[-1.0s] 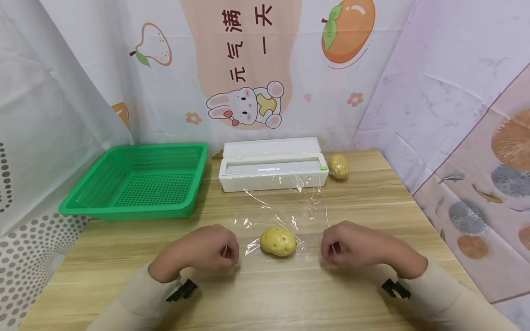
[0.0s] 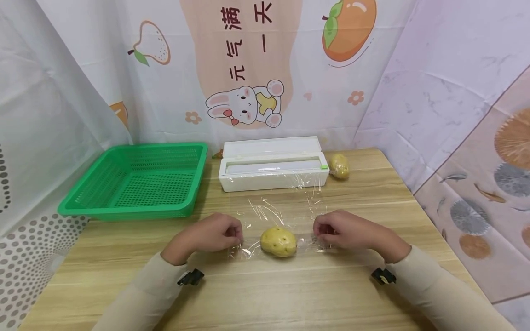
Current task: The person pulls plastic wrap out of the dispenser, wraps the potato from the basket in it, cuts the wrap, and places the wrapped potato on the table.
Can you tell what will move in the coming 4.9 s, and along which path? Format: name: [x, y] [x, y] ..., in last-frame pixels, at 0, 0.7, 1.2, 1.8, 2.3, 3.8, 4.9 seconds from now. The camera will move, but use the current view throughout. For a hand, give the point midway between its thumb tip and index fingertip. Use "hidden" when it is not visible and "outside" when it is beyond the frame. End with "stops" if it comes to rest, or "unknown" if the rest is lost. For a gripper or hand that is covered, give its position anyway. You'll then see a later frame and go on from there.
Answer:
yellow potato: [278, 242] [278, 242] [278, 242] [278, 242] [278, 240] [278, 232] [278, 222]
clear plastic wrap sheet: [279, 223] [279, 224] [279, 223] [280, 223] [279, 222] [278, 215] [279, 209]
left hand: [236, 245] [240, 245] [239, 244] [251, 242] [268, 246] [266, 231] [269, 217]
right hand: [319, 240] [316, 242] [320, 240] [317, 231] [291, 252] [289, 230] [288, 220]

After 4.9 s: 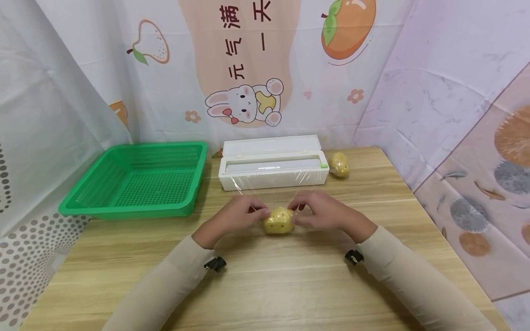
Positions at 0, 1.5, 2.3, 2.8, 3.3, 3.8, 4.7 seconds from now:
clear plastic wrap sheet: [278, 208] [278, 203] [277, 203] [297, 209] stops
left hand: [269, 216] [264, 210] [265, 209] [271, 200] [295, 179] [316, 165] [325, 166]
right hand: [288, 219] [284, 210] [286, 204] [317, 168] stops

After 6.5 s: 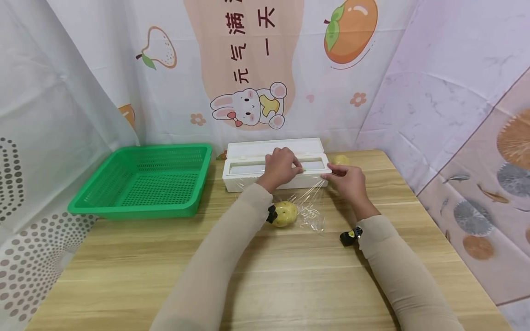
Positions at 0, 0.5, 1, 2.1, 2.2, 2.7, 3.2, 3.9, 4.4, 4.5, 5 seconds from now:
clear plastic wrap sheet: [291, 205] [291, 205] [291, 205] [291, 205] [291, 205] [291, 205] [291, 205] [276, 203] [278, 205] stops
small green slide cutter: [302, 170] [284, 171] [280, 170] [233, 173] [231, 174] [227, 174] stops
left hand: [300, 171] [281, 172] [275, 173] [230, 175] [228, 175] [224, 175] [226, 174] [234, 178] [229, 184] [229, 184] [225, 197]
right hand: [324, 170] [323, 171] [325, 170] [324, 171] [324, 171] [325, 170] [325, 170] [324, 172] [326, 178] [328, 180] [331, 197]

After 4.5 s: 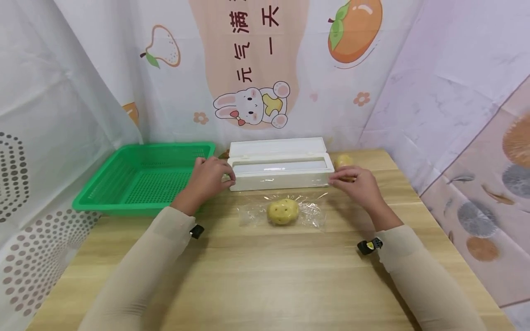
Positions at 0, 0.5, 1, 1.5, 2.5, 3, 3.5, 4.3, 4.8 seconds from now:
yellow potato: [283, 211] [283, 211] [283, 211] [283, 211] [283, 211] [283, 211] [285, 216] [284, 227] [284, 229]
clear plastic wrap sheet: [283, 205] [283, 208] [285, 212] [284, 213] [284, 212] [284, 212] [289, 222] [286, 235] [285, 237]
left hand: [232, 183] [228, 196] [227, 214] [231, 217] [263, 222] [271, 223] [268, 218] [270, 232] [272, 243]
right hand: [330, 180] [334, 197] [336, 214] [332, 220] [308, 193] [292, 203] [296, 219] [294, 237] [298, 230]

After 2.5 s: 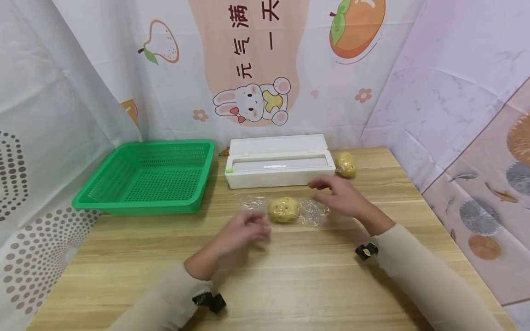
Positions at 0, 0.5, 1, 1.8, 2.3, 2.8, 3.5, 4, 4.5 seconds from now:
yellow potato: [284, 210] [284, 209] [286, 214] [285, 225] [284, 228] stops
clear plastic wrap sheet: [285, 211] [285, 210] [289, 220] [287, 234] [286, 235] [286, 235] [285, 233] [286, 225] [285, 225]
left hand: [264, 220] [271, 222] [268, 216] [271, 231] [273, 241] [276, 241] [280, 240] [284, 241] [278, 233]
right hand: [309, 191] [292, 201] [296, 218] [295, 235] [298, 228] [289, 239] [292, 250] [298, 236] [298, 233]

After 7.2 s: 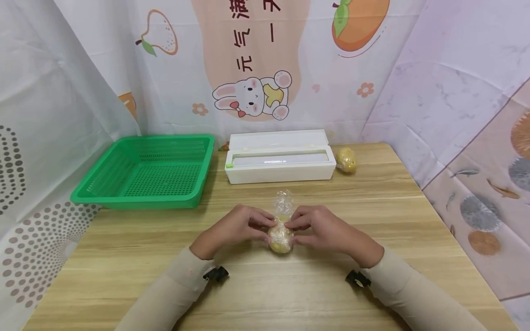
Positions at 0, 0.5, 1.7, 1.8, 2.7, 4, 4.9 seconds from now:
left hand: [272, 235] [272, 231] [269, 232] [271, 233] [274, 233] [280, 226] [277, 220]
right hand: [285, 237] [291, 234] [302, 231] [302, 234] [293, 246] [294, 233] [287, 227]

